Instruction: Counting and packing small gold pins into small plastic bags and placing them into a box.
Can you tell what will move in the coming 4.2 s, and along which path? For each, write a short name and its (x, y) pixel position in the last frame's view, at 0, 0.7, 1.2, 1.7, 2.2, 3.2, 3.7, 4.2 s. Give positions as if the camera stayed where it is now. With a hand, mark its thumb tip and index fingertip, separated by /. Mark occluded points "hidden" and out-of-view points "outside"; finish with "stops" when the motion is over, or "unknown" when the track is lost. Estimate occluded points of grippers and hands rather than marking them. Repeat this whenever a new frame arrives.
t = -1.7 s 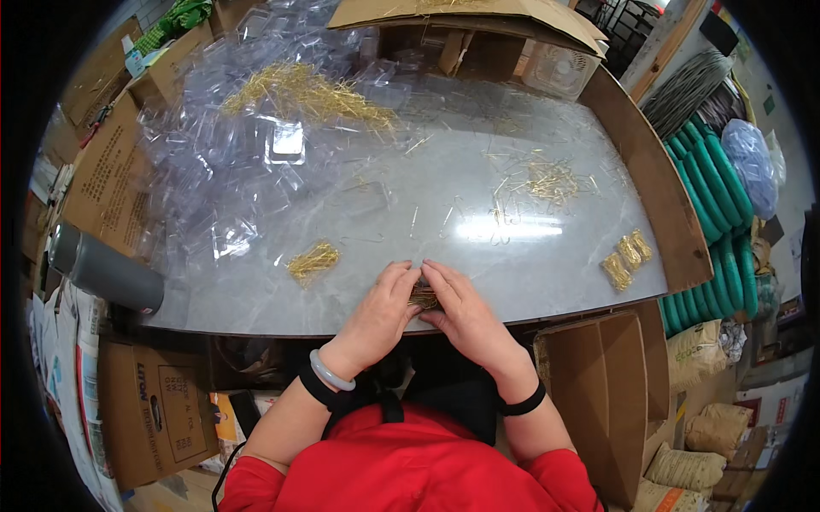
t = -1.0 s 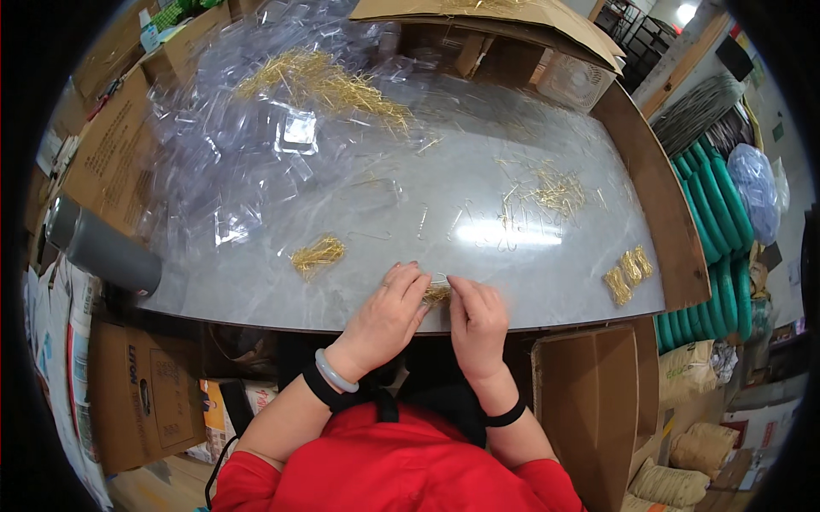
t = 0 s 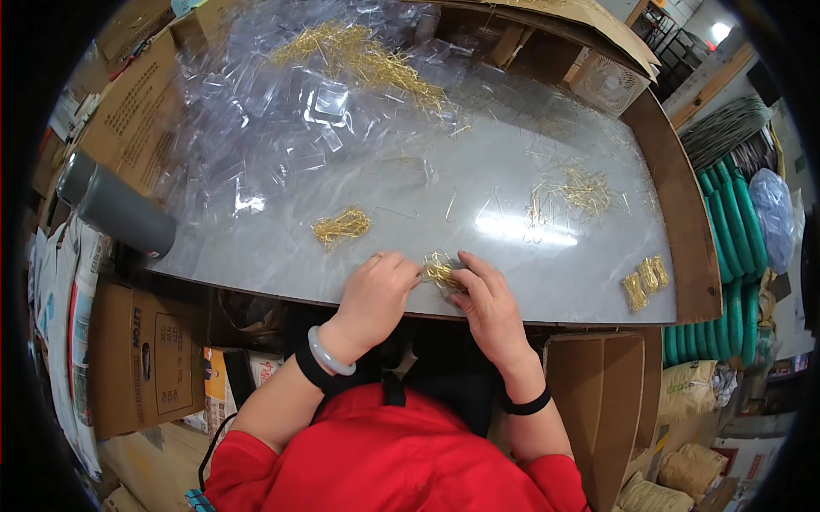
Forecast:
small bunch of gold pins: (441, 271) (449, 267) (472, 280) (466, 283) (463, 282) (443, 283) (433, 284) (436, 284)
clear plastic pack of gold pins: (341, 227) (341, 227) (341, 227) (341, 227) (341, 227) (341, 227) (341, 227) (353, 299)
left hand: (414, 282)/(415, 271) (437, 289)/(445, 250) (458, 301)/(472, 249) (440, 293)/(453, 261) (429, 294)/(450, 261) (441, 292)/(455, 247) (303, 242)/(306, 249) (324, 304)/(329, 312)
right hand: (456, 296)/(456, 272) (456, 293)/(459, 253) (501, 300)/(505, 251) (477, 305)/(488, 258) (470, 288)/(490, 247) (460, 298)/(459, 269) (458, 296)/(454, 274) (455, 293)/(458, 280)

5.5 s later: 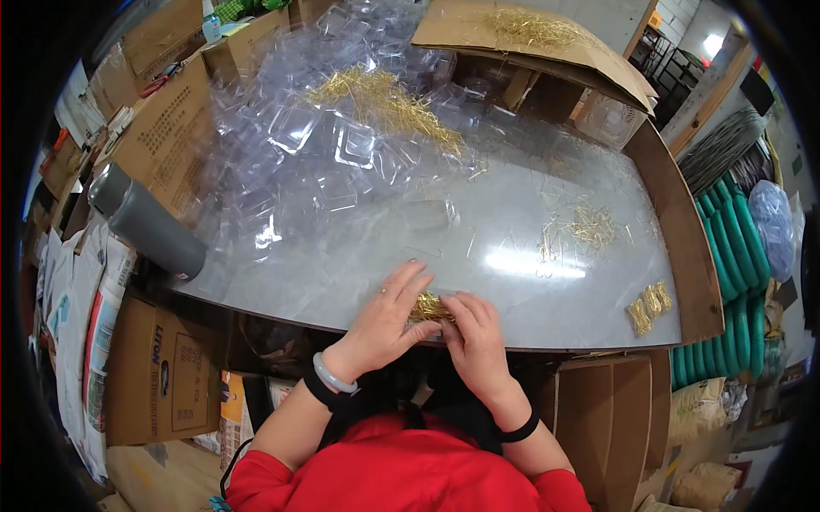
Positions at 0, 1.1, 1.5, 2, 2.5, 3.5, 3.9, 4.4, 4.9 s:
clear plastic pack of gold pins: (428, 308) (446, 305) (443, 308) (439, 309) (435, 310) (438, 310) (433, 313) (455, 299) (451, 311)
left hand: (431, 315)/(422, 273) (442, 325)/(442, 289) (440, 329)/(439, 291) (434, 330)/(436, 292) (429, 328)/(432, 297) (421, 316)/(431, 297) (418, 309)/(427, 278) (445, 317)/(432, 285) (448, 324)/(446, 289)
right hand: (444, 325)/(446, 298) (469, 325)/(480, 303) (477, 311)/(477, 316) (451, 320)/(458, 304) (448, 318)/(463, 287) (458, 300)/(461, 279) (460, 298)/(461, 283) (458, 326)/(463, 317) (469, 308)/(473, 285)

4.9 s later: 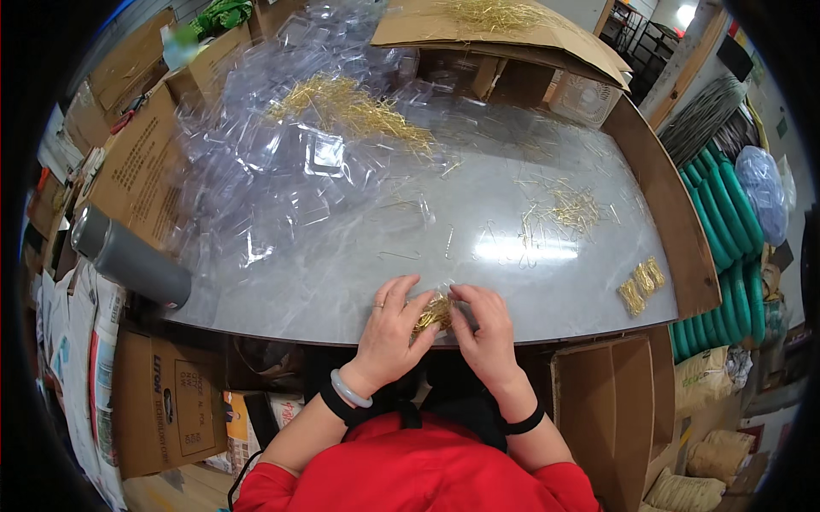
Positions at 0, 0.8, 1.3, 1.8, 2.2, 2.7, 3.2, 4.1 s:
clear plastic pack of gold pins: (434, 314) (432, 312) (432, 312) (415, 309) (445, 297) (438, 302) (437, 304) (455, 303)
left hand: (434, 326)/(428, 291) (425, 323)/(426, 296) (418, 328)/(423, 295) (402, 309)/(398, 266) (369, 300)/(389, 266) (397, 306)/(413, 285) (395, 306)/(409, 284) (447, 314)/(436, 270)
right hand: (452, 308)/(454, 284) (440, 328)/(450, 292) (435, 325)/(443, 290) (409, 338)/(424, 289) (434, 319)/(443, 283) (421, 305)/(460, 267) (424, 319)/(441, 279) (455, 325)/(473, 265)

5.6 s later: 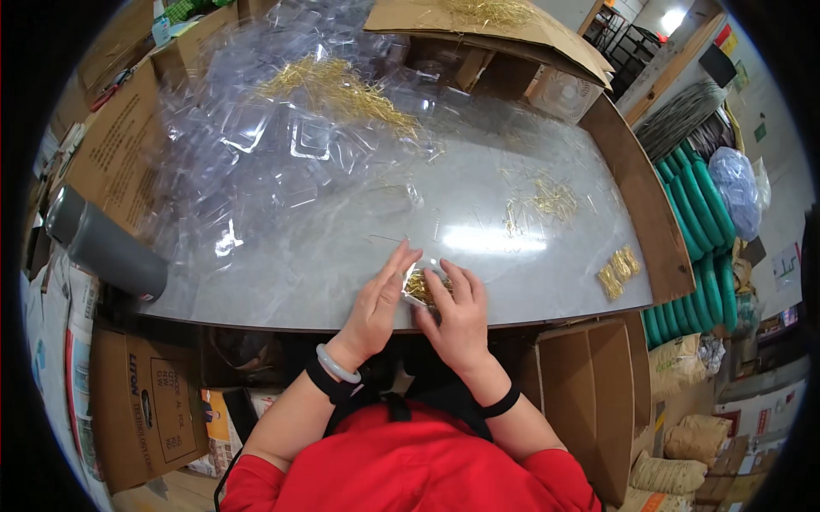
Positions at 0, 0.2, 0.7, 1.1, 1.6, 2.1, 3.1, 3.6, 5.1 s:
clear plastic pack of gold pins: (424, 285) (433, 282) (440, 291) (573, 291) (587, 291) (580, 293) (568, 369) (482, 419) (464, 416)
clear plastic pack of gold pins: (610, 282) (610, 282) (610, 282) (610, 282) (610, 282) (606, 279) (599, 354) (502, 412) (485, 412)
left hand: (399, 276)/(404, 241) (414, 289)/(420, 264) (437, 318)/(439, 273) (428, 318)/(421, 263) (425, 316)/(417, 263) (417, 316)/(414, 265) (389, 299)/(386, 258) (377, 289)/(366, 245) (369, 288)/(366, 247)
right hand: (418, 309)/(429, 271) (436, 303)/(439, 268) (440, 303)/(447, 265) (565, 307)/(581, 281) (588, 299)/(616, 280) (607, 298)/(600, 303) (585, 378)/(582, 383) (491, 425)/(489, 427) (473, 424)/(468, 425)

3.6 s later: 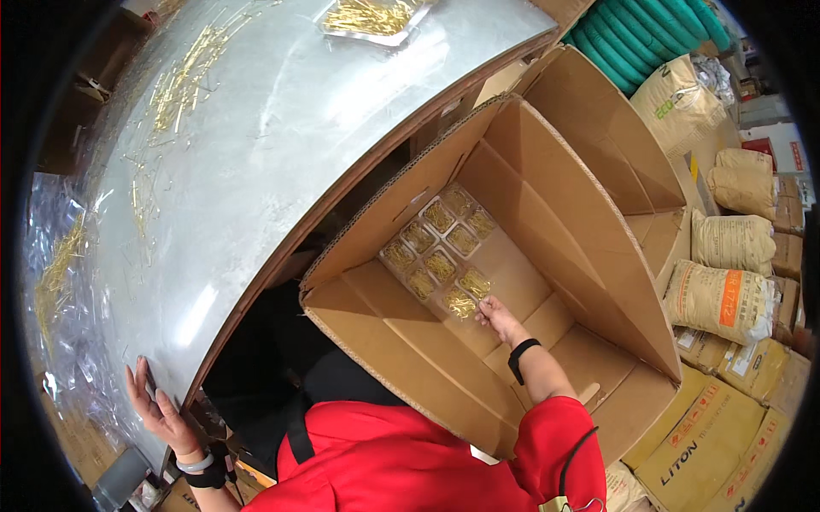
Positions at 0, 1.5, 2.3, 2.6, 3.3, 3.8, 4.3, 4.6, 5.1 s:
clear plastic pack of gold pins: (460, 303) (443, 306) stops
clear plastic pack of gold pins: (368, 15) (368, 15) (368, 15) (368, 16) (524, 240) (483, 270) (480, 269) stops
clear plastic pack of gold pins: outside outside outside outside (557, 179) (502, 254) (498, 254) stops
left hand: (154, 389)/(127, 365) (156, 387)/(129, 365) (180, 374)/(147, 352) (182, 373)/(148, 353) (170, 377)/(145, 354) (153, 389)/(132, 366) (149, 394)/(128, 369) (161, 393)/(135, 369) (194, 370)/(158, 353)
right hand: (478, 301)/(477, 304) (464, 304)/(460, 308) (477, 10)/(472, 31) (435, 5)/(439, 21) (569, 225)/(570, 238) (502, 269)/(501, 274) (502, 266)/(498, 270) (504, 267)/(498, 271) (184, 270)/(157, 248)

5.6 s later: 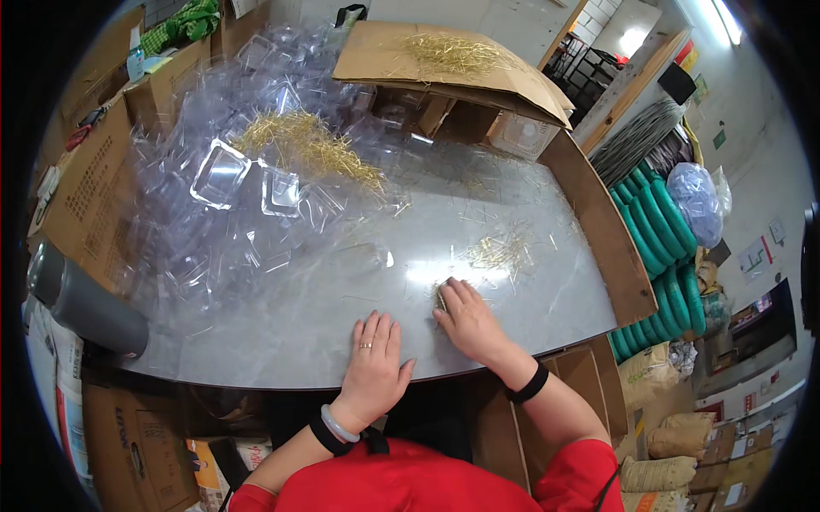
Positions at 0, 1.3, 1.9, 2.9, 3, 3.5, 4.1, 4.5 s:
loose scatter of gold pins: (497, 253) (421, 274) (414, 285) (395, 295) (398, 295) (399, 310) (406, 328) (393, 328)
left hand: (409, 363)/(395, 326) (365, 339)/(356, 295) (391, 357)/(375, 305) (404, 356)/(409, 324) (405, 354)/(407, 323) (383, 364)/(385, 320) (398, 355)/(387, 309) (398, 365)/(366, 306)
right hand: (440, 309)/(450, 282) (366, 327)/(375, 297) (434, 313)/(422, 290) (417, 292)/(407, 278) (419, 288)/(410, 274) (443, 297)/(438, 269) (435, 338)/(440, 305) (416, 349)/(425, 298)

